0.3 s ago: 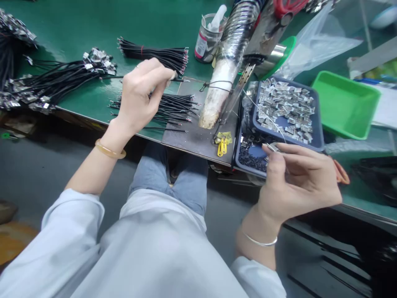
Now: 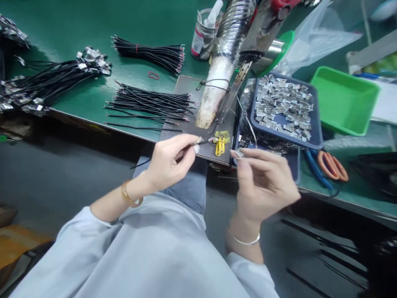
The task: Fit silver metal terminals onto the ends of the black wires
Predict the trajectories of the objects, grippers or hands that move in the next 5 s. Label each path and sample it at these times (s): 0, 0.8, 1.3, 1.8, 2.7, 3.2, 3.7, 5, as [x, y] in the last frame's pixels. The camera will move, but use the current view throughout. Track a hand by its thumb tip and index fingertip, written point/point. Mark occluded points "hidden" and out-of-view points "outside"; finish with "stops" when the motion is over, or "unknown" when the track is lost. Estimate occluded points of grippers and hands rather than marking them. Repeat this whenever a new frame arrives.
black wire: [171, 154] [189, 161] [188, 162] [186, 160] [185, 154] [185, 147] [185, 145] [186, 143]
silver metal terminal: [239, 154] [215, 155] [213, 156] [224, 152] [214, 147] [215, 137] [216, 137] [209, 136]
thin solder wire: [249, 126] [236, 131] [235, 133] [243, 129] [236, 130] hidden hidden hidden
left hand: [199, 145]/[203, 143] [226, 167]/[212, 165] [225, 167]/[209, 171] [224, 168]/[209, 162] [218, 152]/[206, 156] [212, 142]/[209, 147] [211, 141]/[210, 146] [214, 140]/[214, 143]
right hand: [237, 157]/[236, 158] [216, 159]/[214, 159] [214, 161]/[211, 162] [234, 157]/[230, 156] [217, 156]/[218, 157] [214, 148]/[213, 153] [211, 147]/[211, 154] [215, 144]/[215, 146]

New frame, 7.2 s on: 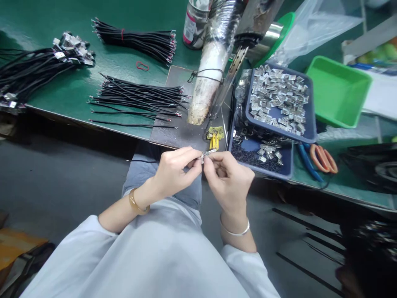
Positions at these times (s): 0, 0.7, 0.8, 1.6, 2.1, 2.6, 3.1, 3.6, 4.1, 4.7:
black wire: [166, 163] [176, 159] [175, 158] [176, 165] [180, 170] [173, 160] [171, 161] [173, 154] [174, 150] [169, 163]
silver metal terminal: [210, 152] [211, 157] [209, 154] [214, 152] [212, 157] [202, 154] [202, 149] [203, 141] [203, 139] hidden
left hand: [199, 159]/[202, 167] [212, 164]/[201, 161] [211, 160]/[201, 161] [201, 158]/[197, 171] [202, 162]/[199, 174] [202, 155]/[200, 156] [198, 150]/[205, 152] [198, 140]/[203, 146] [198, 138]/[202, 142] [206, 172]/[203, 181]
right hand: [204, 159]/[204, 165] [245, 149]/[247, 153] [251, 146]/[253, 149] [213, 154]/[208, 161] [211, 153]/[211, 164] [245, 157]/[248, 150] [206, 152]/[204, 156] [207, 145]/[209, 151] [206, 143]/[209, 149] [231, 154]/[233, 158]

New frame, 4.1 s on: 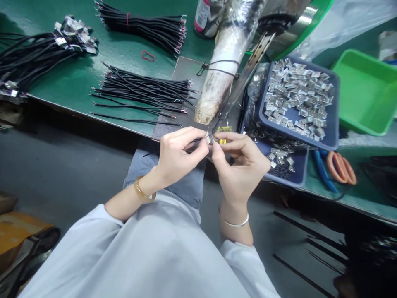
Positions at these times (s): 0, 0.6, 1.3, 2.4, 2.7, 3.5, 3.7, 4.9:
black wire: [177, 149] [171, 162] [213, 180] [173, 157] [174, 159] [182, 162] [180, 161] [179, 160]
silver metal terminal: hidden hidden hidden hidden [290, 122] [212, 149] [211, 150] [225, 155]
left hand: [204, 138]/[209, 143] [210, 175]/[206, 183] [210, 204]/[219, 201] [207, 161]/[200, 156] [210, 161]/[198, 160] [222, 160]/[209, 161] [214, 160]/[209, 163] [216, 160]/[205, 158]
right hand: [213, 144]/[215, 151] [239, 158]/[242, 163] [221, 175]/[232, 191] [300, 114]/[310, 120] [300, 109]/[312, 117] [215, 154]/[213, 156] [213, 155]/[213, 156] [225, 168]/[222, 164]

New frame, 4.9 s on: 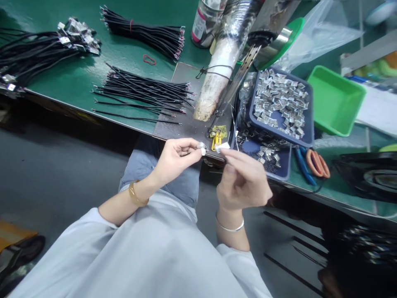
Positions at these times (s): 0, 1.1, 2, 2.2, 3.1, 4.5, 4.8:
black wire: [180, 154] [183, 142] stops
silver metal terminal: [223, 147] [210, 135] [209, 131] [210, 133] stops
left hand: [214, 153]/[204, 152] [207, 136]/[204, 144] [207, 135]/[208, 140] stops
right hand: [222, 160]/[220, 155] [211, 143]/[209, 146] [211, 139]/[209, 141] [209, 140]/[209, 144] stops

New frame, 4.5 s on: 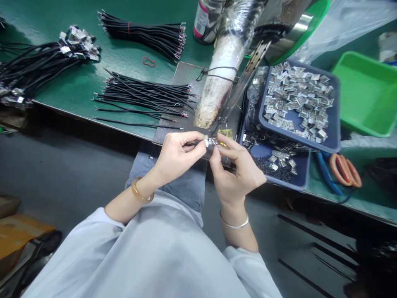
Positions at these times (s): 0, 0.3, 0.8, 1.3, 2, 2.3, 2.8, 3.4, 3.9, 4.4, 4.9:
black wire: [183, 147] [183, 148] [187, 153] [180, 161] [178, 156] [178, 151] [176, 150] [174, 151] [97, 131] [59, 58] [46, 80]
black wire: [138, 125] [138, 125] [138, 125] [138, 125] [138, 125] [138, 125] [138, 125] [138, 125] [138, 125] [138, 125] [128, 119]
silver metal terminal: [212, 142] [212, 142] [216, 149] [219, 156] [215, 155] [212, 144] [213, 140] [212, 142] [136, 113] [91, 50] [73, 77]
thin solder wire: hidden hidden hidden [243, 149] hidden hidden hidden hidden hidden [288, 107] [277, 118]
left hand: [208, 143]/[213, 149] [208, 145]/[213, 149] [207, 151]/[215, 155] [213, 166]/[201, 170] [211, 158]/[207, 158] [204, 146]/[209, 149] [202, 141]/[209, 143] [201, 142]/[208, 145] [124, 115]/[128, 114] [101, 58]/[88, 53] [157, 115]/[163, 116]
right hand: [214, 148]/[213, 151] [213, 149]/[213, 153] [226, 146]/[229, 150] [220, 164]/[223, 161] [220, 161]/[222, 162] [214, 151]/[213, 155] [213, 148]/[215, 151] [213, 150]/[214, 155] unknown

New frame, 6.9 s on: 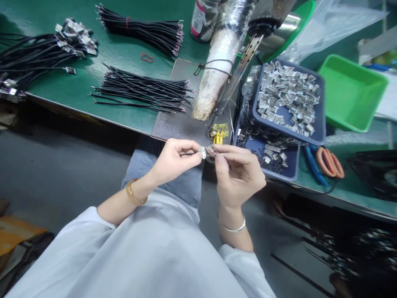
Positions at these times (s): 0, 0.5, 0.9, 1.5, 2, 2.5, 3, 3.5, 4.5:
black wire: [180, 154] [179, 144] [181, 139] [181, 137] [181, 142] [180, 137] [180, 137] [181, 136] [172, 149]
silver metal terminal: [211, 151] [209, 138] [212, 134] [213, 131] [209, 139] [207, 133] stops
left hand: [217, 159]/[205, 161] [206, 142]/[204, 147] [206, 136]/[206, 143] [209, 134]/[206, 142] [206, 141]/[206, 147] [203, 134]/[205, 141] [203, 135]/[205, 141] [204, 134]/[206, 140] [202, 140]/[205, 142]
right hand: [214, 155]/[217, 157] [210, 148]/[210, 151] [210, 143]/[208, 149] [207, 141]/[208, 148] [214, 140]/[214, 142] [210, 137]/[210, 143] [211, 139]/[211, 146] stops

